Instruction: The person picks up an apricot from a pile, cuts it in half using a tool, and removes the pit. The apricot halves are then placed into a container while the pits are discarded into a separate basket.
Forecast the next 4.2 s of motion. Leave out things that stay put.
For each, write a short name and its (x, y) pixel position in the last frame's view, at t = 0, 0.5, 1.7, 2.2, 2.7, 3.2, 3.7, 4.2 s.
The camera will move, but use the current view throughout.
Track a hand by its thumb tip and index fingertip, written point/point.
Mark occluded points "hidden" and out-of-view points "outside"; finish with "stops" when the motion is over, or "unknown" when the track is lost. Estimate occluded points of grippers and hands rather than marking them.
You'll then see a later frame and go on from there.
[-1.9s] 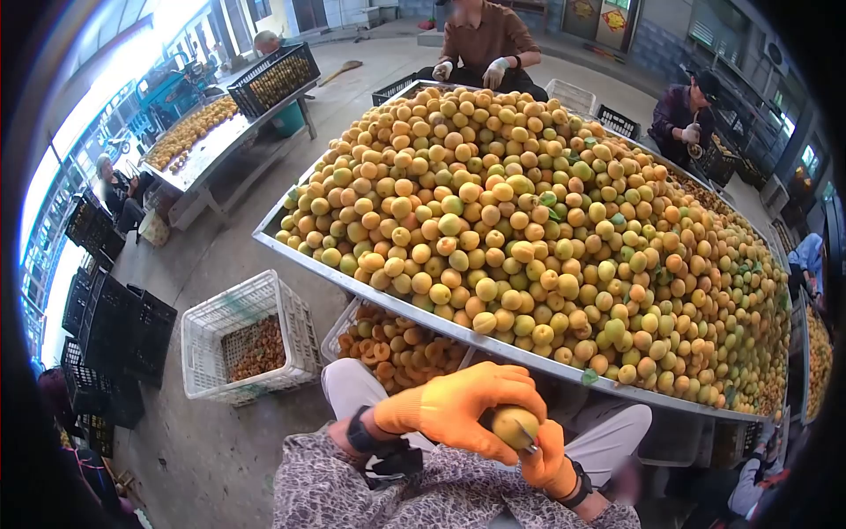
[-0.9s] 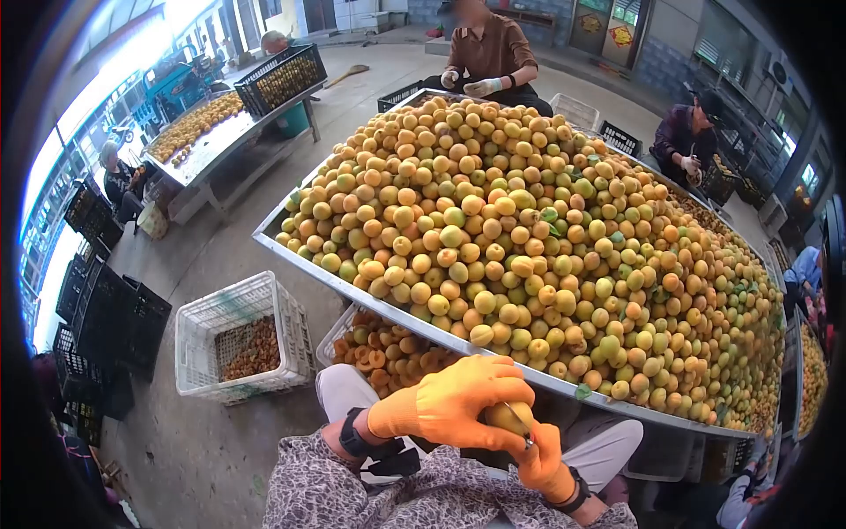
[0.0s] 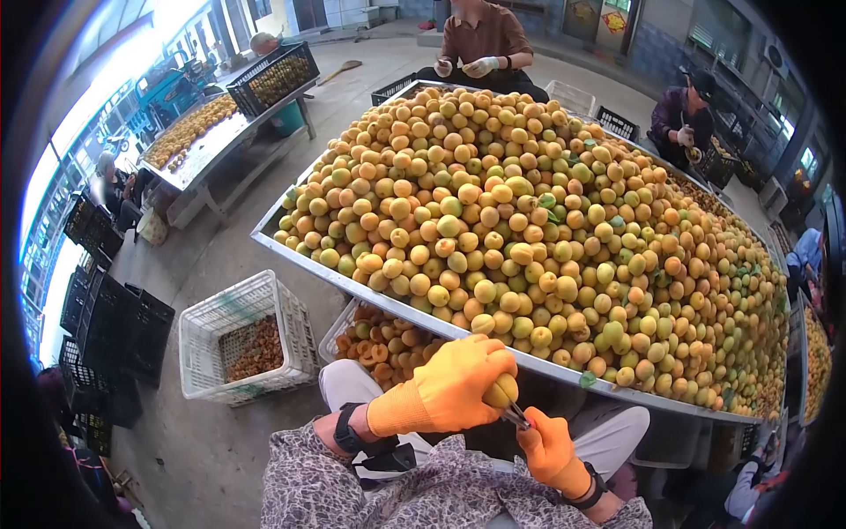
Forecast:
red-handled curved knife: (518, 418) (520, 396) (455, 352) (441, 403) (441, 427) (571, 391) (599, 399) (596, 375)
yellow apricot: (500, 390) (509, 400) (405, 398) (428, 412) (448, 438) hidden hidden hidden
left hand: (500, 408)/(509, 378) (512, 397)/(537, 373) (387, 361)/(415, 386) (410, 374)/(434, 397) (444, 395)/(462, 422) (387, 316)/(376, 306) (511, 279)/(513, 259) (542, 310)/(546, 287)
right hand: (517, 430)/(524, 434) (504, 426)/(516, 377) (438, 383)/(452, 341) (431, 436)/(435, 395) (460, 432)/(453, 416) (568, 401)/(576, 385) (590, 409)/(581, 419) (609, 398)/(578, 407)

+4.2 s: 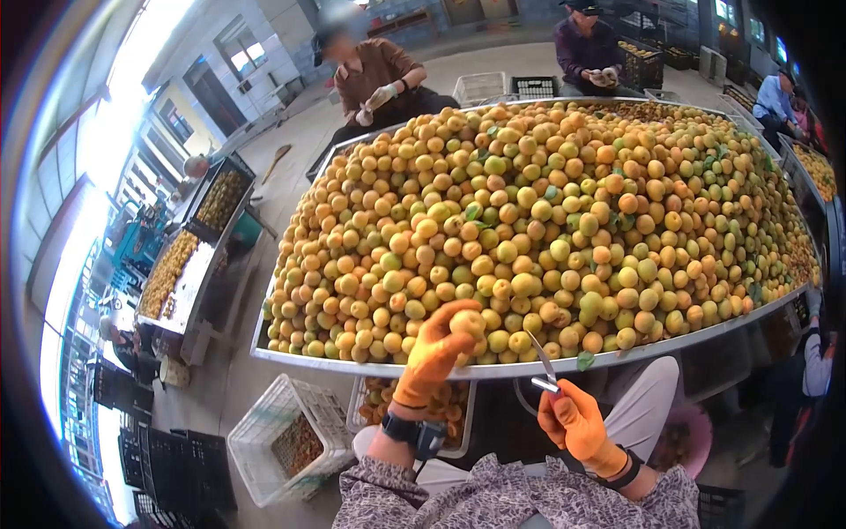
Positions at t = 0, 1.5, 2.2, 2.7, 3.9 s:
red-handled curved knife: (547, 378) (484, 406) (486, 430) (480, 431) (502, 454)
yellow apricot: (467, 327) (465, 411) (447, 413) (448, 419) (463, 451)
left hand: (470, 337)/(476, 309) (452, 388)/(467, 396) (439, 393)/(450, 394) (413, 406)/(448, 395) (455, 483)/(488, 425)
right hand: (564, 400)/(545, 412) (493, 413)/(497, 443) (495, 447)/(504, 460) (483, 453)/(493, 459) (491, 461)/(475, 446)

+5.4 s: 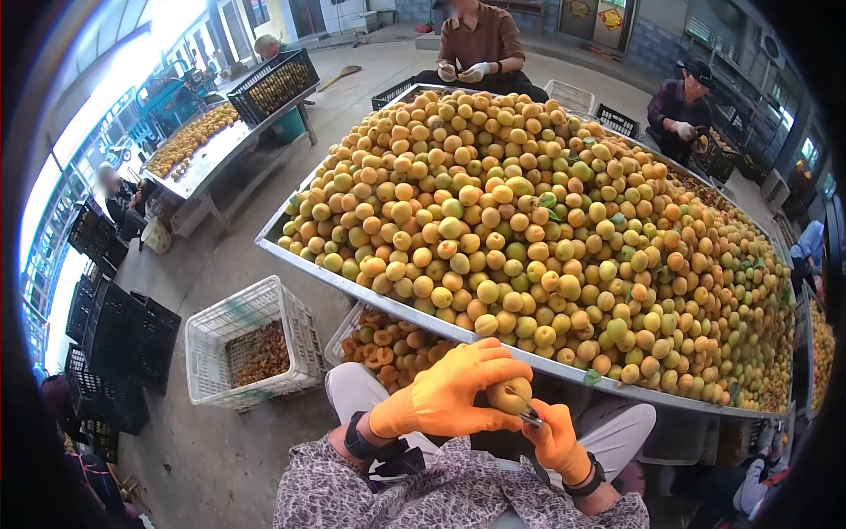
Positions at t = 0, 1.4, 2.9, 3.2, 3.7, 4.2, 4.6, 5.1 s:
red-handled curved knife: (530, 417) (532, 362) (434, 414) (437, 429) (426, 440) (590, 389) (601, 399) (603, 377)
yellow apricot: (509, 394) (504, 383) (429, 426) (441, 436) hidden hidden hidden hidden
left hand: (515, 424)/(530, 375) (503, 392)/(495, 363) (422, 400)/(440, 396) (446, 405)/(450, 397) (437, 396)/(462, 424) (415, 318)/(406, 303) (555, 294)/(559, 267) (544, 331)/(556, 312)
right hand: (532, 425)/(528, 428) (508, 385)/(500, 376) (428, 439)/(428, 407) (446, 434)/(439, 411) (447, 444)/(452, 431) (579, 396)/(596, 383) (586, 414)/(593, 405) (610, 402)/(581, 407)

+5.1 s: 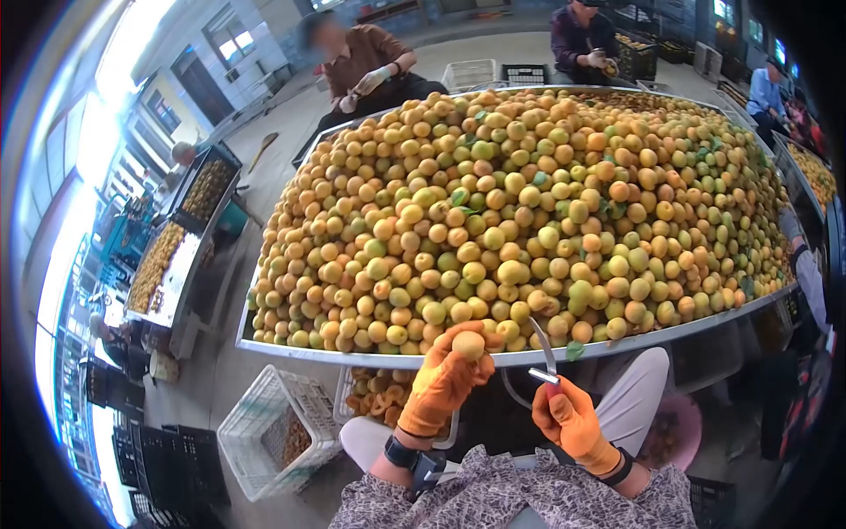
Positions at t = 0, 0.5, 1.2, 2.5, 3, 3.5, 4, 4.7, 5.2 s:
red-handled curved knife: (549, 370) (466, 409) (469, 417) (469, 403) (495, 415) (475, 418) (479, 422) (480, 424) (489, 434)
yellow apricot: (468, 346) (432, 392) (442, 413) (456, 411) (435, 407) (450, 405) (453, 407) (453, 410) (458, 425)
left hand: (456, 354)/(478, 321) (427, 406)/(432, 369) (458, 420)/(452, 397) (462, 414)/(459, 397) (423, 417)/(445, 385) (427, 415)/(456, 375) (426, 421)/(462, 378) (427, 420)/(459, 380) (441, 435)/(472, 396)
right hand: (559, 398)/(540, 406) (479, 429)/(474, 449) (480, 439)/(478, 449) (478, 419)/(490, 441) (510, 429)/(507, 445) (489, 436)/(487, 455) (487, 443)/(489, 454) (487, 445)/(486, 457) (486, 450)/(480, 448)

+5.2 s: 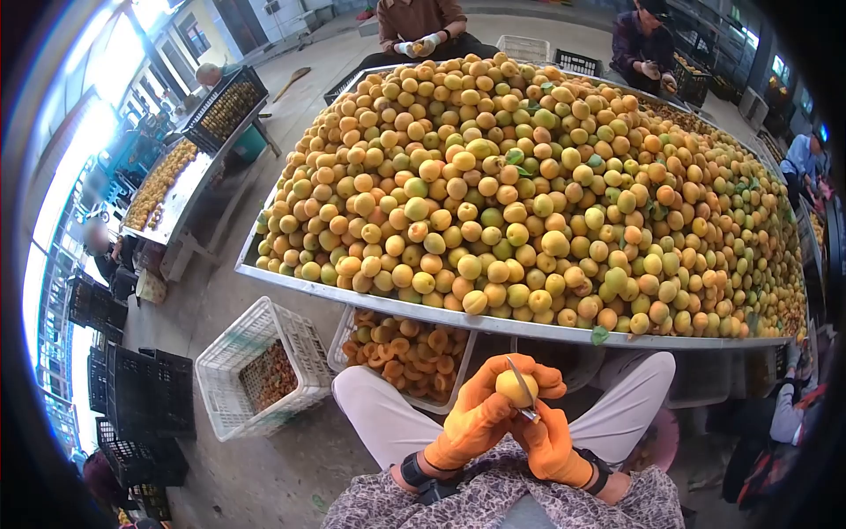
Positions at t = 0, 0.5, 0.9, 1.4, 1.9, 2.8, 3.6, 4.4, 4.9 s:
red-handled curved knife: (527, 403) (527, 412) (531, 414) (535, 413) (547, 423) (549, 380) (517, 340) (462, 348) (424, 392)
yellow apricot: (516, 387) (504, 401) (499, 407) (501, 403) (512, 417) (490, 381) (482, 390) (408, 400) (422, 405)
left hand: (502, 397)/(529, 357) (504, 429)/(531, 372) (497, 446)/(522, 396) (506, 440)/(519, 381) (517, 449)/(534, 388) (488, 394)/(510, 355) (470, 378)/(476, 349) (389, 374)/(417, 385) (441, 403)/(439, 395)
right hand: (526, 420)/(510, 418) (528, 427)/(510, 418) (535, 424)/(537, 424) (541, 423)/(524, 419) (545, 429)/(516, 416) (519, 410)/(524, 372) (493, 377)/(484, 365) (441, 389)/(437, 366) (441, 417)/(432, 390)

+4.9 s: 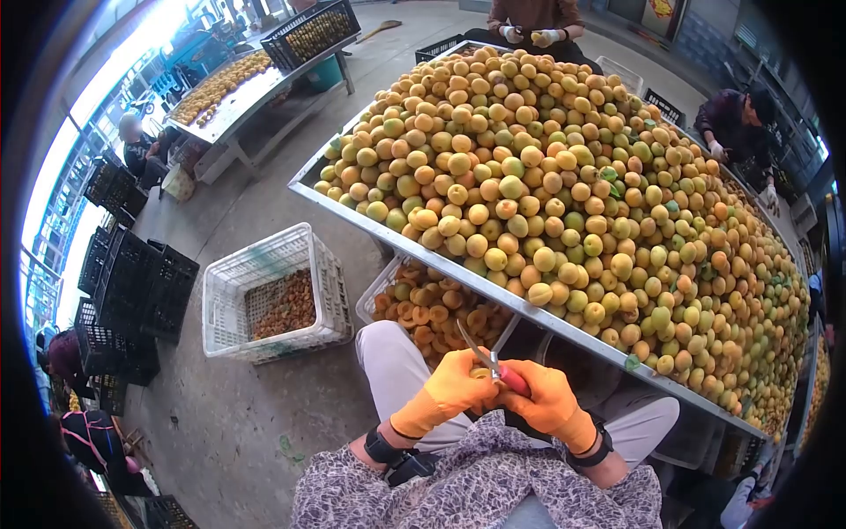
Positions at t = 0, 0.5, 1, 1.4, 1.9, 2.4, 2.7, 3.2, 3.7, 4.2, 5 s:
red-handled curved knife: (492, 366) (500, 314) (500, 380) (609, 370) (580, 382) (587, 384) (589, 386) (577, 380) (585, 388) (635, 376) (601, 384)
yellow apricot: (484, 380) (449, 374) (488, 398) hidden hidden hidden hidden hidden hidden hidden hidden
yellow apricot: hidden hidden hidden hidden hidden hidden hidden hidden hidden (540, 196) (570, 358)
left hand: (505, 381)/(501, 374) (451, 368)/(454, 362) (499, 382)/(508, 382) (457, 322)/(431, 296) (463, 312)/(436, 290) (490, 324)/(473, 304) (459, 302)/(421, 279) (478, 275)/(465, 261) (453, 168)/(446, 151) (530, 200)/(537, 187) (542, 344)/(589, 343)
right hand: (500, 396)/(501, 366) (490, 347)/(500, 313) (515, 399)/(513, 384) (600, 387)/(611, 372) (576, 398)/(578, 389) (577, 401)/(581, 392) (573, 401)/(577, 393) (560, 396)/(567, 388) (569, 408)/(576, 398) (629, 393)/(618, 391) (611, 414)/(581, 418)

